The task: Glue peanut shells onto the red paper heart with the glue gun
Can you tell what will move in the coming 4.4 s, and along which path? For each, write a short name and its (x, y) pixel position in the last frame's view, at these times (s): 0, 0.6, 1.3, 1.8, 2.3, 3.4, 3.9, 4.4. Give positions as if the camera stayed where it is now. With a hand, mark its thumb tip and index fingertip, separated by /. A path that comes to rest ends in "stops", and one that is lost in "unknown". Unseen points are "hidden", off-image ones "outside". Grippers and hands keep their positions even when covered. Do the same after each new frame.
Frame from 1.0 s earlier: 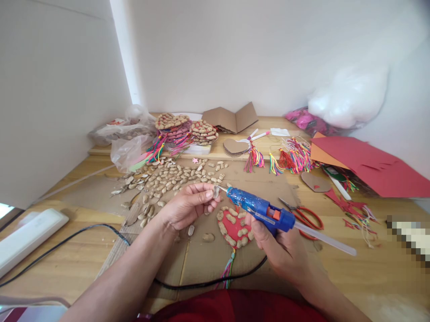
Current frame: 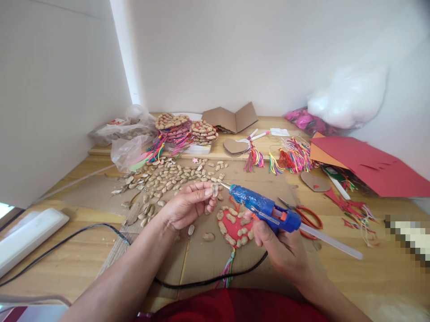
blue hot glue gun: (264, 207) (257, 211) stops
right hand: (255, 223)/(251, 228) (250, 225)/(247, 227) (249, 228)/(244, 225) (249, 226)/(244, 227) (248, 226)/(246, 225) (249, 228)/(247, 224) (248, 227)/(247, 224) (248, 227)/(246, 221)

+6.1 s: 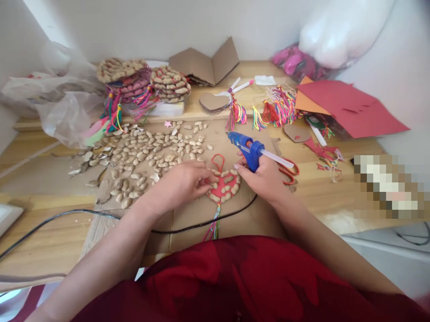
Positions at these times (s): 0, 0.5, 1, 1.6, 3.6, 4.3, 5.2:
blue hot glue gun: (247, 148) (244, 151) (242, 150) (241, 151) (235, 155) stops
left hand: (214, 187)/(218, 187) (213, 186)/(216, 187) (212, 185)/(209, 191) (210, 184)/(209, 191) (203, 186)/(212, 186) (204, 190)/(215, 195) (209, 191)/(216, 196)
right hand: (236, 165)/(240, 156) (234, 167)/(237, 158) (233, 168)/(236, 158) (232, 168)/(236, 158) (227, 174)/(231, 160) stops

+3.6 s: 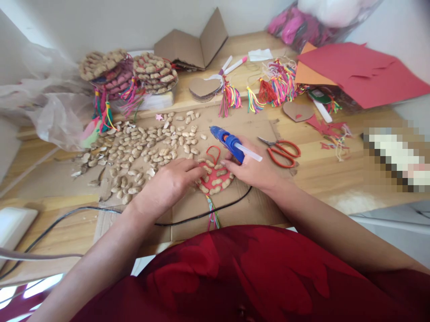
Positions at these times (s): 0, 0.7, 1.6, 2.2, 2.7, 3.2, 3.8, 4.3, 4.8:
left hand: (198, 177)/(207, 176) (199, 181)/(211, 185) (203, 181)/(212, 186) (200, 180)/(211, 180) (194, 188)/(210, 183) (201, 194)/(211, 186) (199, 191)/(210, 186) stops
right hand: (223, 162)/(225, 148) (224, 162)/(225, 147) (225, 162)/(224, 147) (225, 162)/(225, 147) (225, 161)/(225, 149) (225, 161)/(226, 148) (227, 154)/(229, 144) stops

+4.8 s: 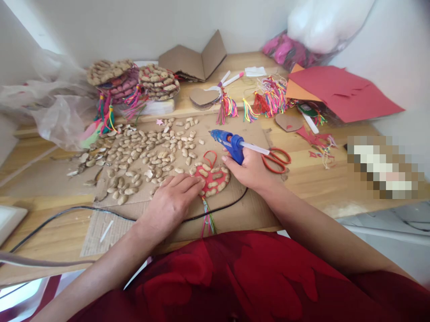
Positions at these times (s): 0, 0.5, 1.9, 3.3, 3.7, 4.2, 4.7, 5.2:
left hand: (195, 193)/(208, 187) (196, 194)/(208, 189) (195, 193)/(207, 190) (210, 160)/(212, 160) (204, 150)/(202, 147) (199, 148)/(201, 159) (213, 173)/(214, 174) (217, 173)/(212, 177)

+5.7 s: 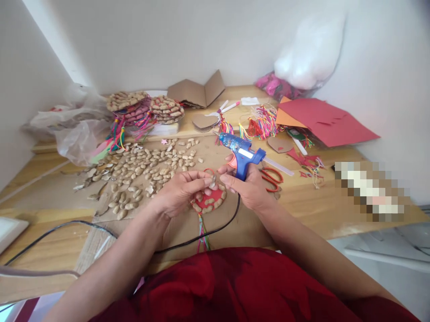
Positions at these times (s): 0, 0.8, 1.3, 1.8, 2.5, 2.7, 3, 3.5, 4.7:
blue hot glue gun: (241, 152) (241, 152) (235, 168) (234, 174) stops
peanut shell half: (212, 183) (214, 183) (184, 160) (178, 158) stops
left hand: (216, 183)/(213, 184) (214, 182)/(217, 185) (185, 163)/(187, 166) (177, 161)/(177, 160) stops
right hand: (221, 177)/(227, 163) (223, 172)/(228, 166) (225, 181)/(220, 182) (224, 191)/(221, 192) (222, 189)/(224, 195) (222, 189)/(224, 196) (223, 189)/(223, 196) (222, 188)/(221, 193) (224, 188)/(225, 196)

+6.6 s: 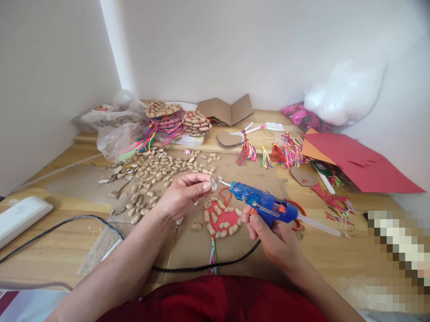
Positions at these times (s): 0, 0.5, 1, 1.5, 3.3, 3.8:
left hand: (213, 186)/(211, 181) (216, 189)/(214, 185) (216, 190)/(214, 186) (216, 191)/(214, 187) stops

